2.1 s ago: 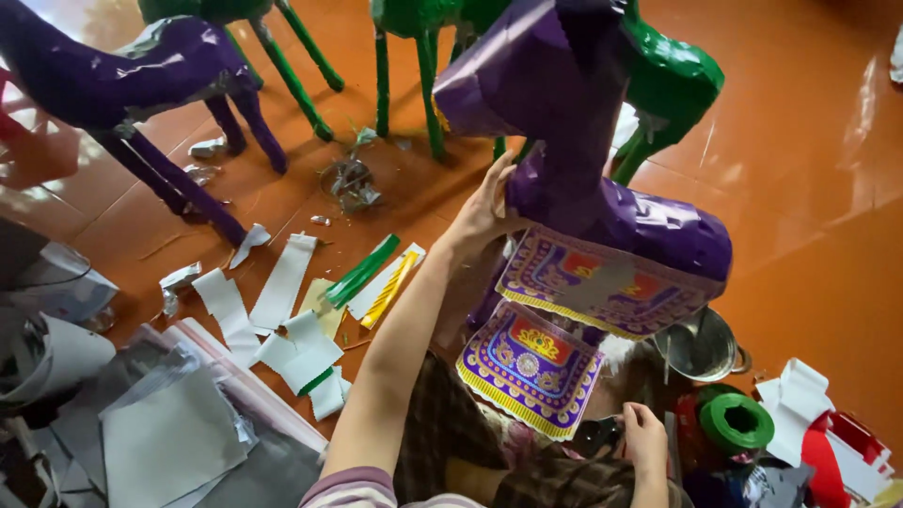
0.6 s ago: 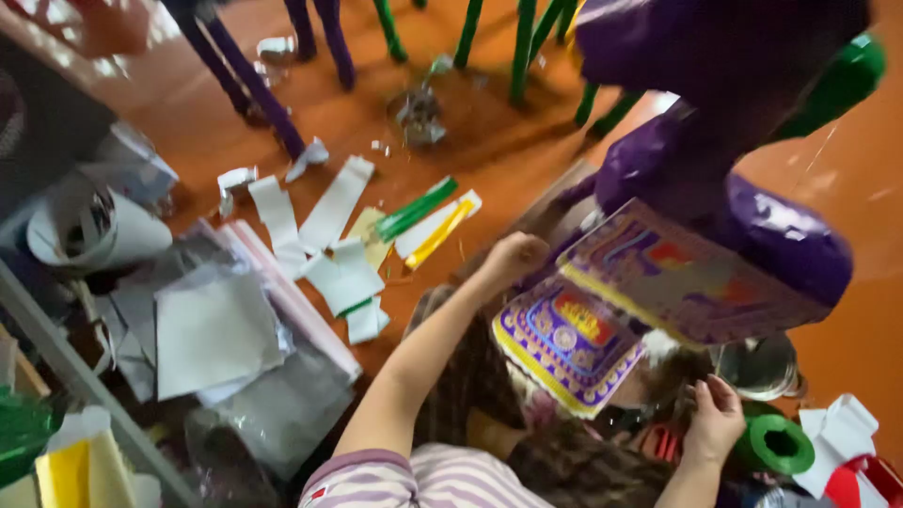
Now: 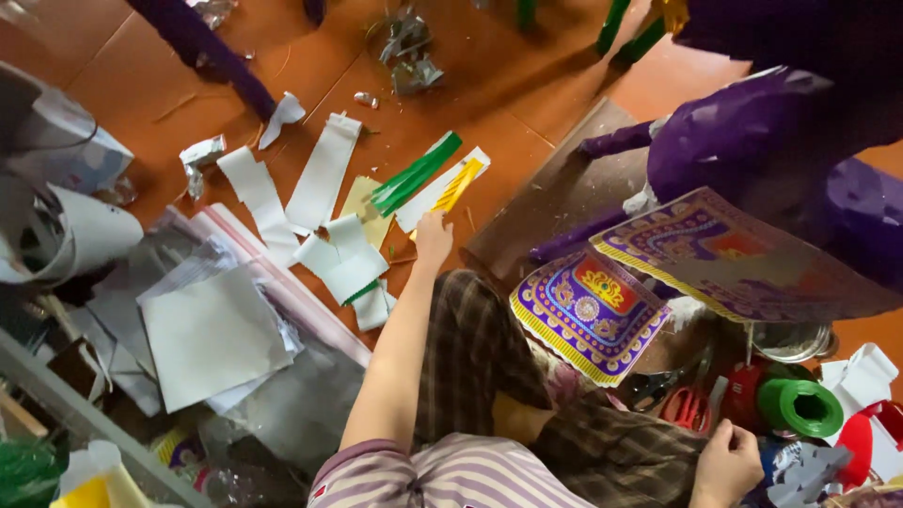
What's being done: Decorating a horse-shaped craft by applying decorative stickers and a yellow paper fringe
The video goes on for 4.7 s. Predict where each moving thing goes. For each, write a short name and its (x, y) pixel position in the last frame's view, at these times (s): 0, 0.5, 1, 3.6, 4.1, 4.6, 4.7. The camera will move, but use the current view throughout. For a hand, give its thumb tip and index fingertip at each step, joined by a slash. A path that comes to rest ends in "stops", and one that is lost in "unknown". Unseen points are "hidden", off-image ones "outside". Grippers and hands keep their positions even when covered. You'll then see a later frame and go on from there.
yellow paper fringe strip: (456, 188) (471, 202) (475, 208) stops
yellow paper fringe strip: (456, 188) (471, 202) (475, 208) stops
left hand: (450, 224)/(444, 213) (448, 243)/(453, 230) (429, 232)/(432, 217) (470, 172)/(464, 157) (466, 165)/(467, 169) (448, 149)/(458, 128) (449, 135)/(461, 118)

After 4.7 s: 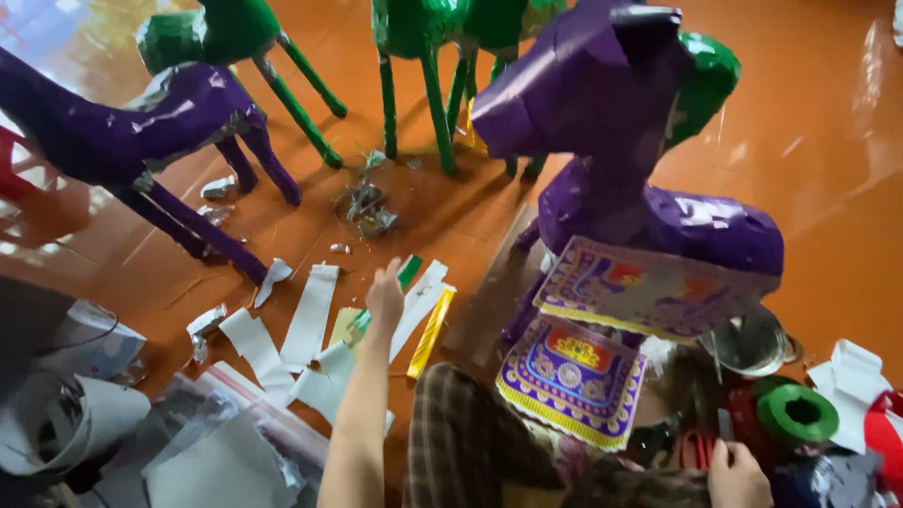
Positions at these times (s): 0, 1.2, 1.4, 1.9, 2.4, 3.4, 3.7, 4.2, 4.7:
narrow white paper strip: (397, 299) (552, 205) (555, 196) (567, 181) (563, 177) (492, 187) stops
left hand: (392, 272)/(399, 257) (607, 115)/(604, 121) (599, 117)/(594, 111) (600, 116)/(595, 112) (596, 112)/(597, 110) (544, 459)/(546, 455) (538, 469)/(537, 463) (537, 463)/(538, 458) (565, 498)/(561, 494)
right hand: (720, 444)/(726, 450) (708, 451)/(710, 452) (704, 450)/(706, 451) (702, 447)/(702, 450) (701, 443)/(702, 446) (693, 450)/(694, 454) (756, 499)/(752, 495) outside outside

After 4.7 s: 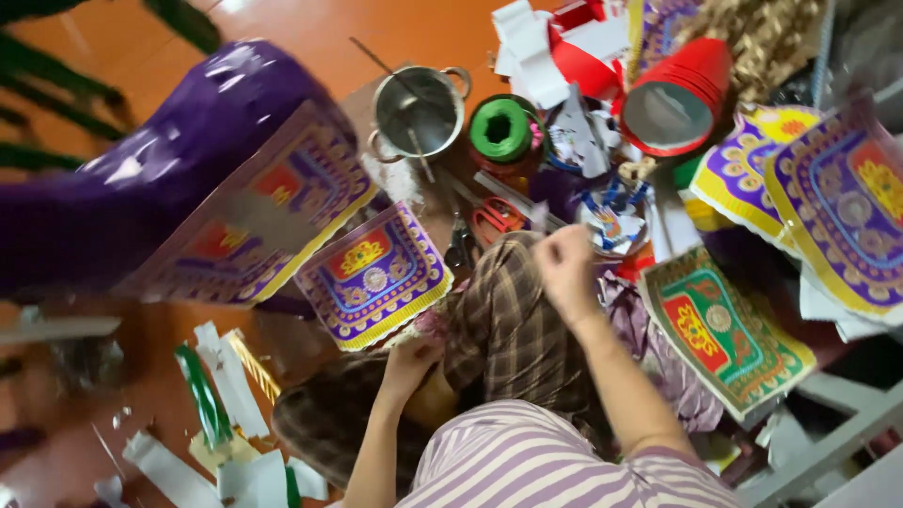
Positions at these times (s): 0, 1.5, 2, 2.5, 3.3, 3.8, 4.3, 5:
flame-shaped horse eye sticker: (545, 222) (398, 136) (386, 154) (303, 307) (218, 364) (30, 333) outside outside
left hand: (444, 349)/(443, 347) (309, 377)/(309, 381) (293, 370)/(293, 369) (294, 334)/(276, 331) (217, 392)/(177, 396) (21, 359)/(3, 385) outside outside
right hand: (544, 239)/(544, 249) (395, 135)/(401, 133) (389, 155)/(399, 159) (308, 281)/(314, 283) (250, 343)/(245, 338) (69, 298)/(72, 293) outside outside

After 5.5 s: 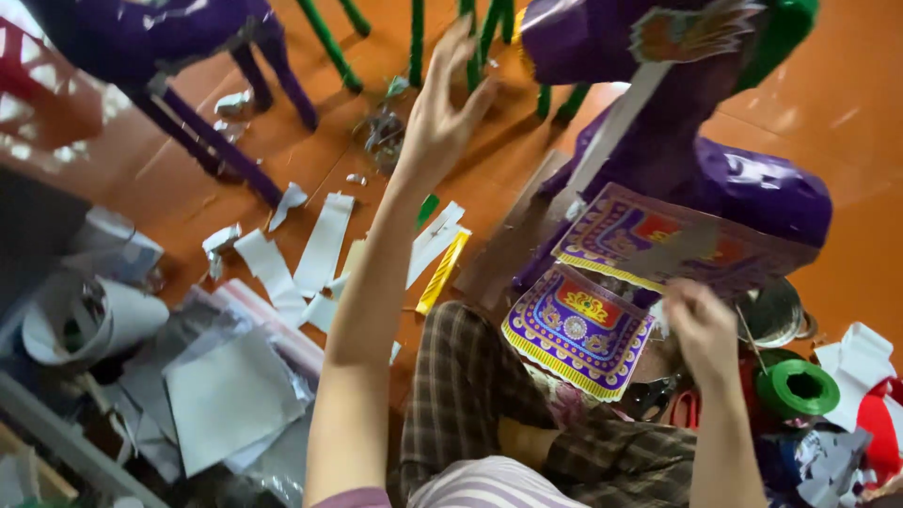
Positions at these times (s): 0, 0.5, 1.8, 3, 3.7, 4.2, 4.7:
yellow paper fringe strip: (443, 272) (443, 272) (447, 251) (553, 323) (540, 355) (551, 330) (542, 355)
yellow paper fringe strip: (443, 272) (443, 272) (448, 252) (555, 323) (536, 374) (532, 349) (412, 298)
left hand: (499, 86)/(473, 37) (310, 333)/(309, 327) (450, 264)/(441, 261) (545, 351)/(548, 323) (542, 361)/(549, 330) (516, 330)/(531, 331) (386, 272)/(397, 258)
right hand: (668, 304)/(663, 285) (702, 388)/(705, 393) (707, 403)/(710, 405) (545, 342)/(547, 337) (548, 342)/(548, 342) (553, 341)/(554, 327) (597, 365)/(594, 340)

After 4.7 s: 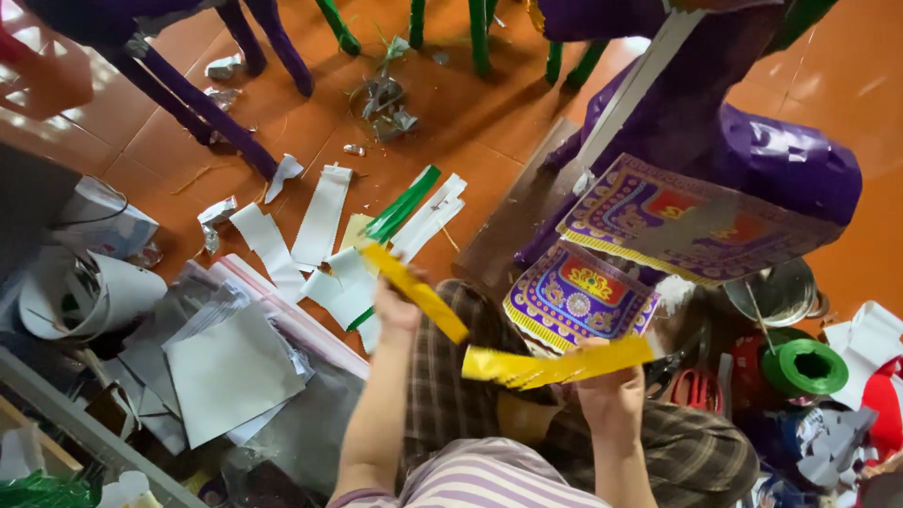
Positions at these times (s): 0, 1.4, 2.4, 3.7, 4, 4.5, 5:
yellow paper fringe strip: (557, 367) (577, 325) (577, 310) (579, 313) (576, 312) stops
yellow paper fringe strip: (415, 292) (409, 341) stops
thin wooden glue stick: (759, 316) (779, 321) (672, 375) (653, 323) (630, 312) (621, 306) (609, 334)
left hand: (388, 265)/(399, 250) (552, 328)/(556, 334) (567, 337)/(561, 338) (563, 349)/(559, 343) (565, 348)/(561, 341) (561, 351)/(556, 340) (560, 347)/(552, 340)
right hand: (614, 373)/(611, 345) (734, 342)/(751, 340) (681, 408)/(679, 390) (650, 352)/(652, 332) (634, 349)/(632, 326) (620, 348)/(622, 331) (620, 369)/(613, 347)

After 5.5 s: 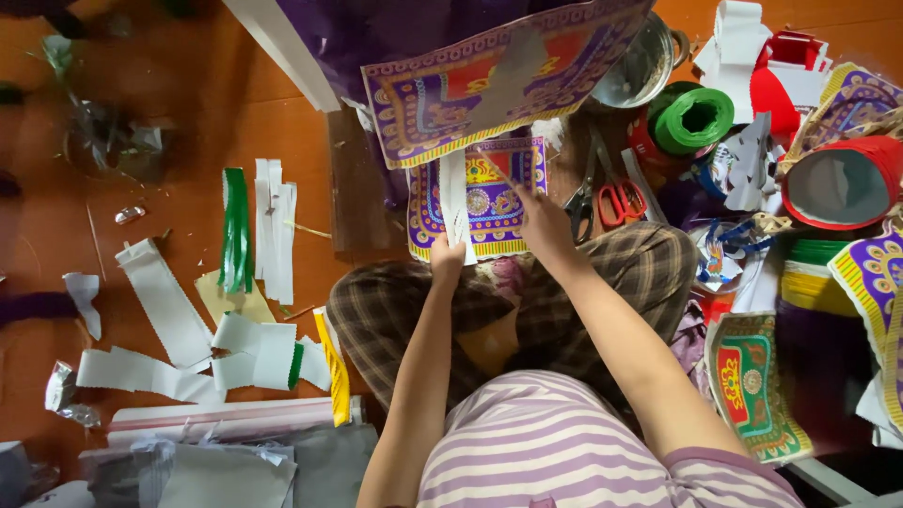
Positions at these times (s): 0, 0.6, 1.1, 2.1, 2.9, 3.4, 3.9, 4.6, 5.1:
thin wooden glue stick: (494, 167) (488, 209) (494, 260) (488, 281) (481, 237) (472, 176) (489, 251) (610, 212) (634, 121)
left hand: (468, 242)/(461, 241) (469, 239)/(460, 238) (463, 235)/(462, 238) (460, 232)/(461, 235) (472, 237)/(473, 241) (472, 241)/(471, 237) (470, 252)/(468, 236) (468, 241)/(469, 235) (476, 233)/(465, 211)
right hand: (525, 214)/(514, 186) (520, 243)/(507, 219) (540, 300)/(524, 273) (530, 320)/(515, 299) (514, 266)/(504, 256) (492, 207)/(487, 202) (530, 292)/(510, 271) (620, 252)/(610, 237) (504, 238)/(507, 224)

